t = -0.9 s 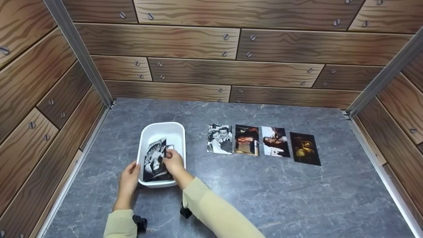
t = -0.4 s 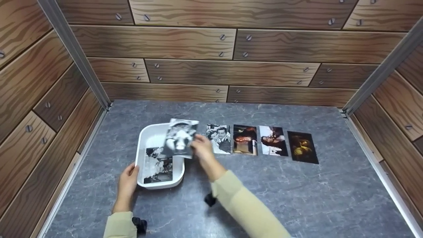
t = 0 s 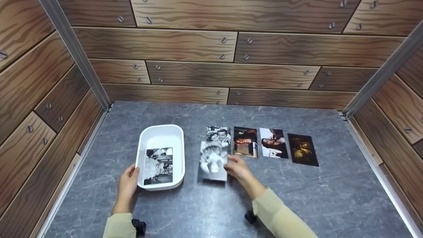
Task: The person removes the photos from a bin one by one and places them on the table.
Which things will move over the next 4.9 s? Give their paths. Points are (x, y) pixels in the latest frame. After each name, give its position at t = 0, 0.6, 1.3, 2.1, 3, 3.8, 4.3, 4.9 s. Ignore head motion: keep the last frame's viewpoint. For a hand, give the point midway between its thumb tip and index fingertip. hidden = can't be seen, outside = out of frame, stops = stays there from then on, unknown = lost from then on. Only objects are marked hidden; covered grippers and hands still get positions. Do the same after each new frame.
black-and-white close-up portrait photo: (213, 161) (220, 175) stops
right hand: (229, 162) (237, 178) (240, 172) (179, 152) (168, 164) (172, 162) stops

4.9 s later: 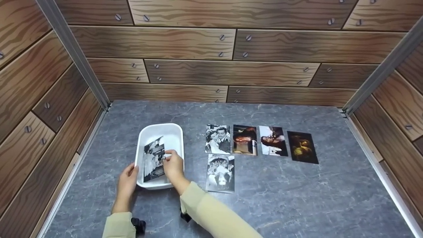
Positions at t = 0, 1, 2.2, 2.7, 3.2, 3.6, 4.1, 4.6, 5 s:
black-and-white group scene photo: (154, 160) (187, 138) (252, 172) stops
right hand: (173, 158) (205, 143) (270, 178) (242, 149) (183, 149) (169, 159) (173, 162) stops

